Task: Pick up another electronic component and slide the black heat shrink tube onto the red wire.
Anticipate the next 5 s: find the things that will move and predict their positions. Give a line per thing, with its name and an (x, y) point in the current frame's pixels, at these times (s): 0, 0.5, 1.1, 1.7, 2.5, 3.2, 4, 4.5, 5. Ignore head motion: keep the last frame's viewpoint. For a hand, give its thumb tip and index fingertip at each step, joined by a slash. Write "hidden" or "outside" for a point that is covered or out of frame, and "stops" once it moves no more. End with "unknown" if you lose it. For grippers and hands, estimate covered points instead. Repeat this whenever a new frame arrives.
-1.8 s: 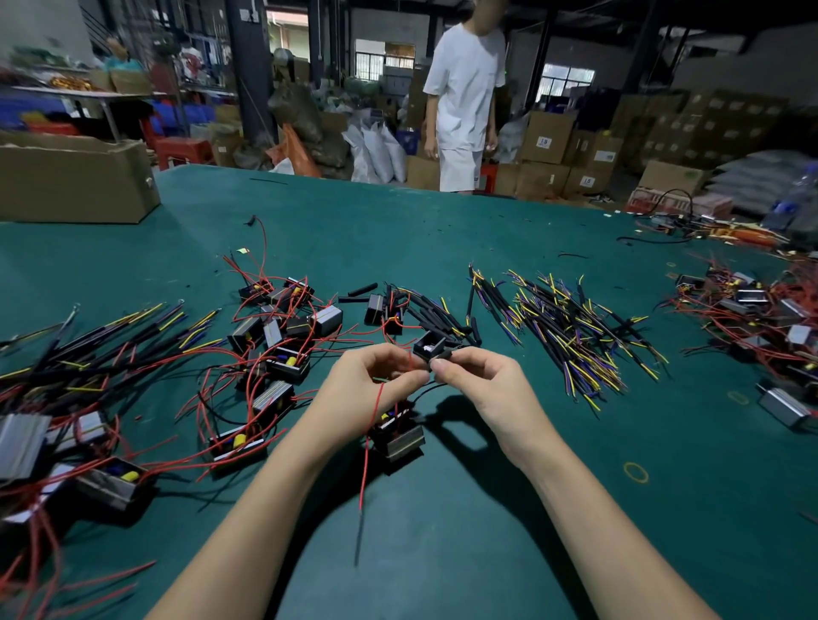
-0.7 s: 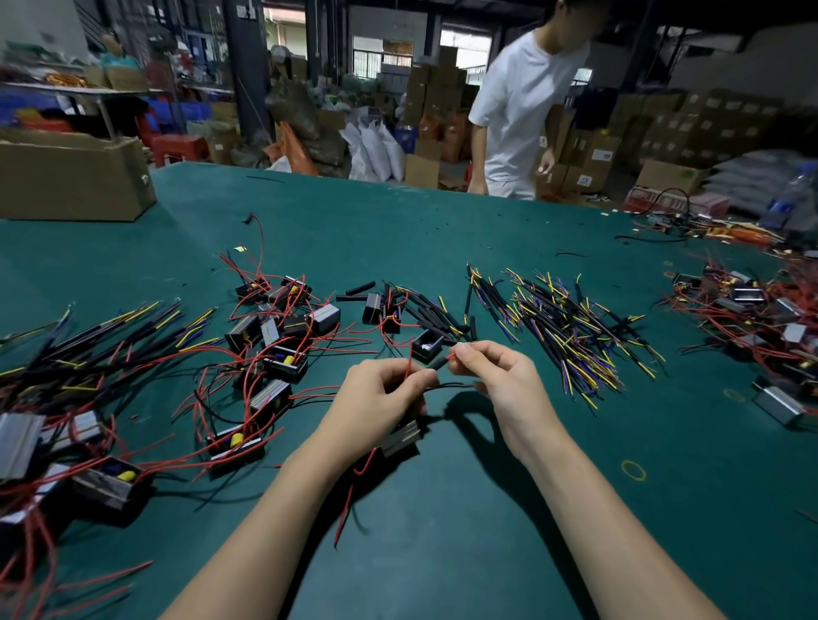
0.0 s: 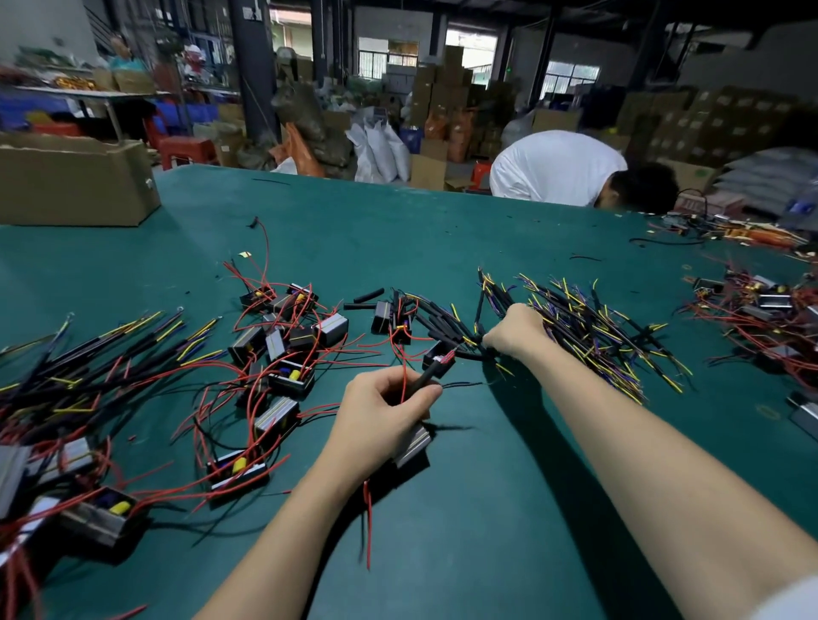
electronic component with red wires: (410, 444) (409, 439) (408, 438) (413, 444) (419, 453) (421, 464) (411, 450) stops
black heat shrink tube: (424, 378) (409, 365) (409, 366) (418, 367) (429, 378) (441, 394) (426, 367) stops
black heat shrink tube: hidden (524, 356) (519, 356) (508, 366) (466, 391) (464, 395) (446, 363) stops
left hand: (438, 387)/(433, 400) (426, 377)/(422, 392) (427, 377)/(422, 389) (435, 378)/(434, 391) (450, 388)/(455, 393) (454, 397)/(475, 400) (437, 372)/(438, 385) stops
right hand: (491, 340)/(500, 335) (507, 359)/(509, 360) (504, 357)/(504, 354) (488, 367)/(488, 363) (436, 410)/(437, 421) (476, 377)/(476, 393) (508, 319)/(501, 324) (523, 314)/(511, 310) (569, 402)/(578, 413)

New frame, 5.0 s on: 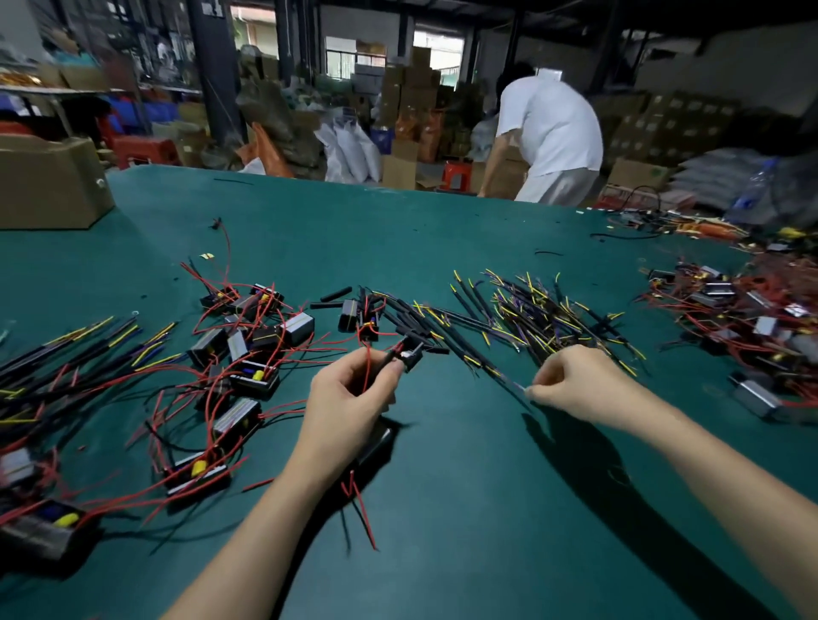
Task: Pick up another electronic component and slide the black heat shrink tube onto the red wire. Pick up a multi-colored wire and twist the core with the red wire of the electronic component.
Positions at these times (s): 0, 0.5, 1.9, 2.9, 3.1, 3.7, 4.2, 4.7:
electronic component with red wires: (374, 444) (373, 441) (363, 438) (389, 455) (389, 455) (379, 455) stops
black heat shrink tube: (385, 362) (386, 357) (353, 351) hidden hidden hidden hidden hidden
black-sleeved multi-colored wire: (488, 368) (446, 336) (459, 410) (477, 388) (479, 391) (492, 392) stops
left hand: (398, 364)/(398, 377) (396, 360)/(397, 375) (380, 343)/(387, 356) (412, 357)/(420, 367) (411, 359)/(415, 369) (423, 365)/(426, 387) (423, 372)/(421, 383) (423, 373)/(415, 389)
right hand: (528, 389)/(537, 399) (469, 346)/(472, 353) (434, 389)/(427, 391) (432, 374)/(433, 378) (432, 379)/(431, 385) (439, 380)/(439, 383) (436, 382)/(435, 385) (432, 384)/(432, 384)

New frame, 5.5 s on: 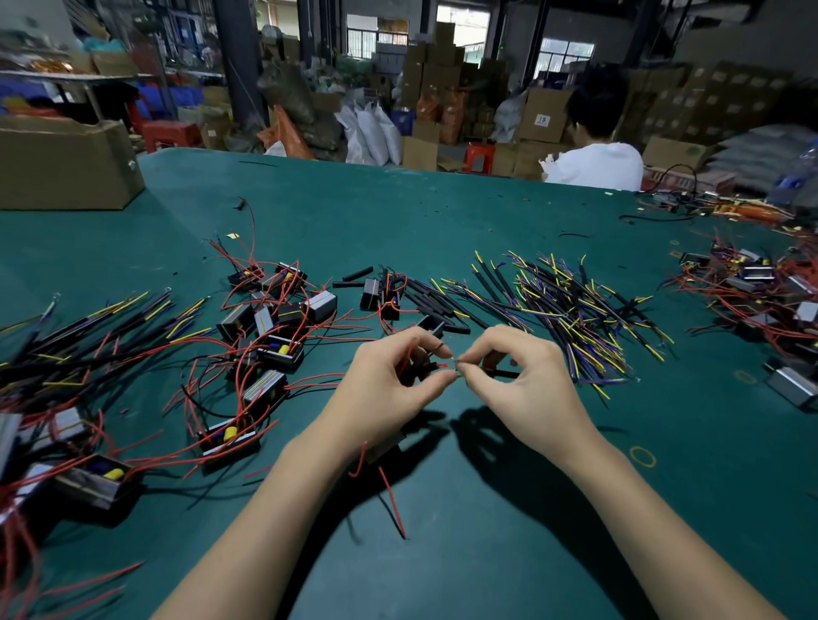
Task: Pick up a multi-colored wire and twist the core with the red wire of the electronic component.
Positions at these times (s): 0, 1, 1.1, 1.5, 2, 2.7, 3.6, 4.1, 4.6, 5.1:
electronic component with red wires: (382, 445) (381, 447) (381, 448) (381, 449) (380, 456) (374, 460) (378, 461) stops
black-sleeved multi-colored wire: (509, 375) (507, 375) (508, 374) (554, 358) (498, 385) (546, 385) (574, 430) (573, 436) (570, 439) (541, 424)
left hand: (452, 370)/(448, 361) (443, 368)/(441, 366) (445, 368)/(440, 369) (443, 363)/(436, 380) (434, 351)/(427, 366) (428, 362)/(419, 376) (435, 360)/(440, 367) (445, 361)/(445, 355) (439, 352)/(444, 349) (427, 340)/(432, 347)
right hand: (462, 365)/(466, 370) (455, 371)/(461, 375) (456, 371)/(462, 375) (461, 362)/(460, 376) (441, 353)/(438, 366) (444, 366)/(447, 372) (451, 353)/(449, 366) (460, 349)/(458, 360) (452, 354)/(450, 354) (438, 357)/(433, 370)

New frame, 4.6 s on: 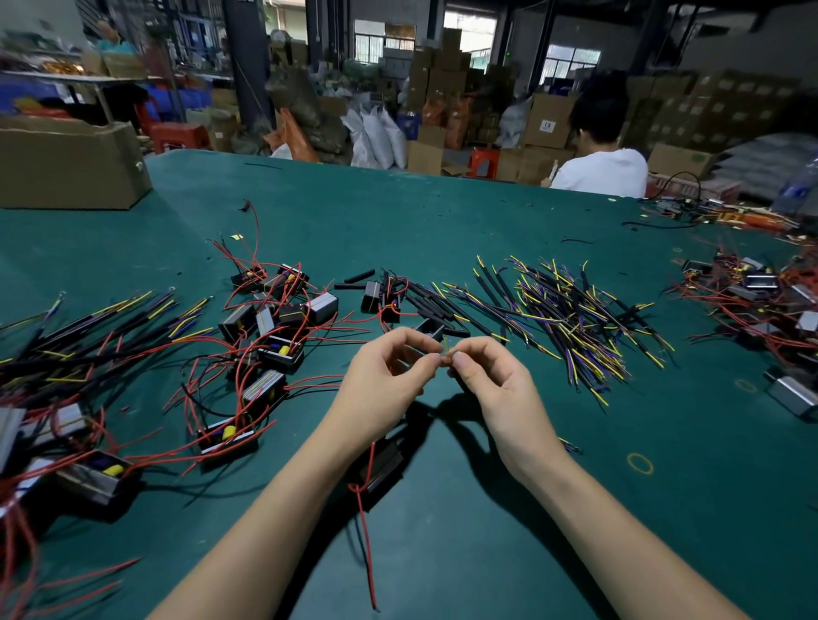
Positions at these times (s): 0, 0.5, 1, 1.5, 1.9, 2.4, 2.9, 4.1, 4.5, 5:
electronic component with red wires: (381, 465) (378, 460) (369, 462) (372, 461) (369, 462) (368, 464) (368, 466) (359, 463) (344, 461) (353, 466)
black-sleeved multi-colored wire: (566, 445) (538, 429) (536, 428) (546, 435) (545, 436) (544, 435) (545, 435) (560, 457) (534, 362) (570, 442)
left hand: (437, 355)/(442, 353) (425, 343)/(430, 350) (419, 366)/(427, 364) (421, 360)/(429, 361) (426, 363)/(431, 362) (427, 364)/(430, 367) (428, 366)/(432, 366) (424, 372)/(423, 370) (427, 364)/(433, 383) (430, 381)/(432, 372)
right hand: (450, 357)/(448, 357) (436, 360)/(430, 373) (431, 361)/(425, 375) (434, 367)/(431, 369) (432, 367)/(430, 369) (430, 369)/(431, 373) (429, 368)/(434, 373) (434, 377)/(439, 384) (443, 365)/(443, 375) (439, 380)/(438, 384)

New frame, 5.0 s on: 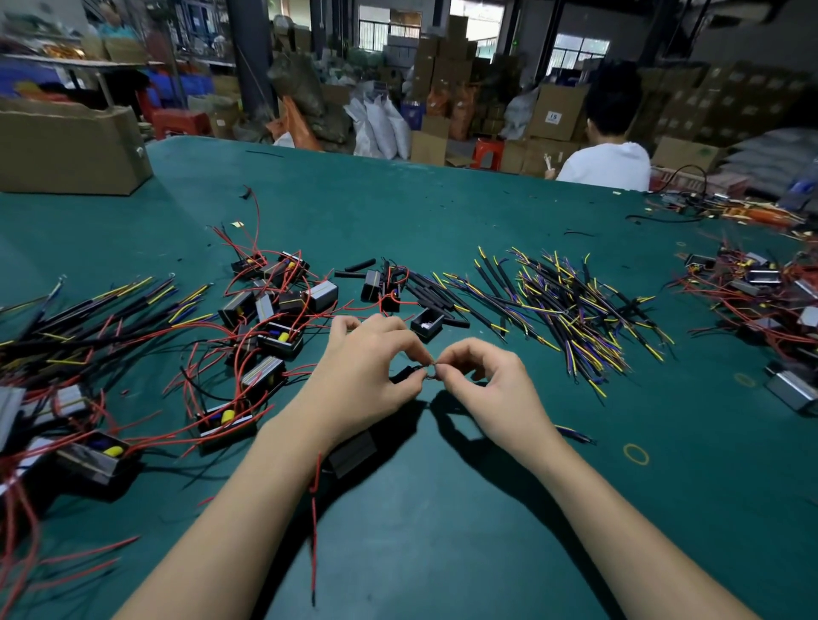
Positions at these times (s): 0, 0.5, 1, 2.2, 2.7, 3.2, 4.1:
electronic component with red wires: (350, 453) (353, 456) (351, 455) (363, 465) (369, 468) (362, 463) (363, 459)
black-sleeved multi-colored wire: (567, 432) (561, 419) (558, 390) (578, 419) (579, 432) (460, 403) (452, 373)
left hand: (428, 369)/(431, 361) (435, 368)/(428, 372) (429, 360)/(430, 364) (438, 366)/(432, 380) (440, 362)/(437, 374) (439, 366)/(437, 375) (428, 357)/(429, 368)
right hand: (438, 369)/(436, 373) (439, 371)/(442, 379) (451, 355)/(437, 363) (434, 368)/(432, 363) (441, 374)/(442, 379) (440, 384)/(452, 380) (445, 366)/(438, 366)

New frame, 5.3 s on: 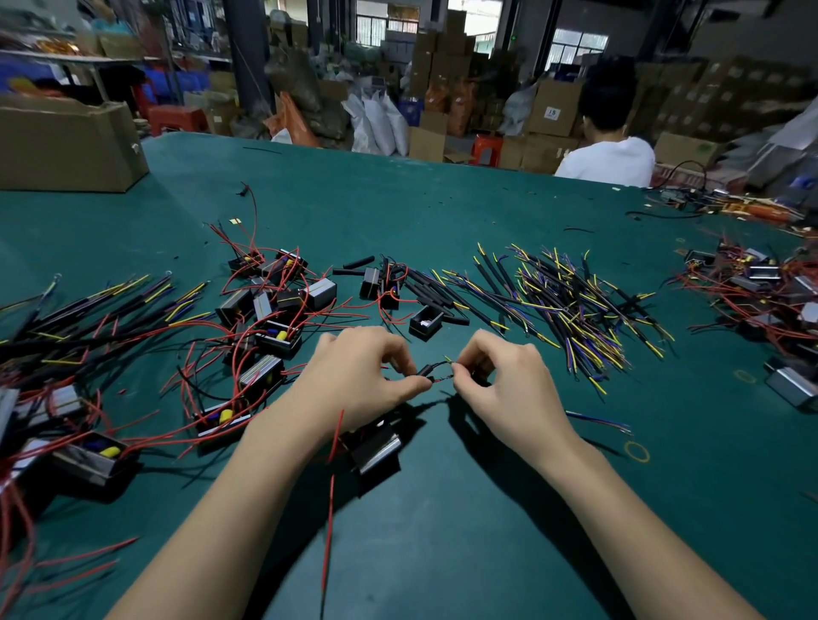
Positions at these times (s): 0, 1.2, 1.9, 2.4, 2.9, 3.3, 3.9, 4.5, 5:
electronic component with red wires: (373, 447) (369, 452) (373, 451) (364, 459) (364, 455) (347, 436) (345, 443) (347, 441) (346, 447)
black heat shrink tube: (424, 371) hidden hidden (435, 366) (432, 374) (432, 378) (438, 392) (434, 381) (424, 390)
black-sleeved multi-colored wire: (582, 417) (498, 365) (497, 357) (517, 347) (511, 353) (500, 350) (494, 352) (506, 353) (497, 360)
left hand: (437, 378)/(416, 377) (439, 361)/(441, 356) (448, 351)/(447, 353) (423, 362)/(427, 386) (435, 362)/(436, 369) (433, 362)/(439, 365) (442, 373)/(452, 379) (446, 364)/(451, 359) (450, 366)/(449, 367)
right hand: (454, 364)/(465, 375) (471, 369)/(472, 374) (464, 358)/(465, 362) (472, 351)/(473, 351) (472, 361)/(473, 359) (469, 363)/(461, 359) (470, 361)/(466, 361) (474, 363)/(471, 360) (458, 373)/(457, 368)

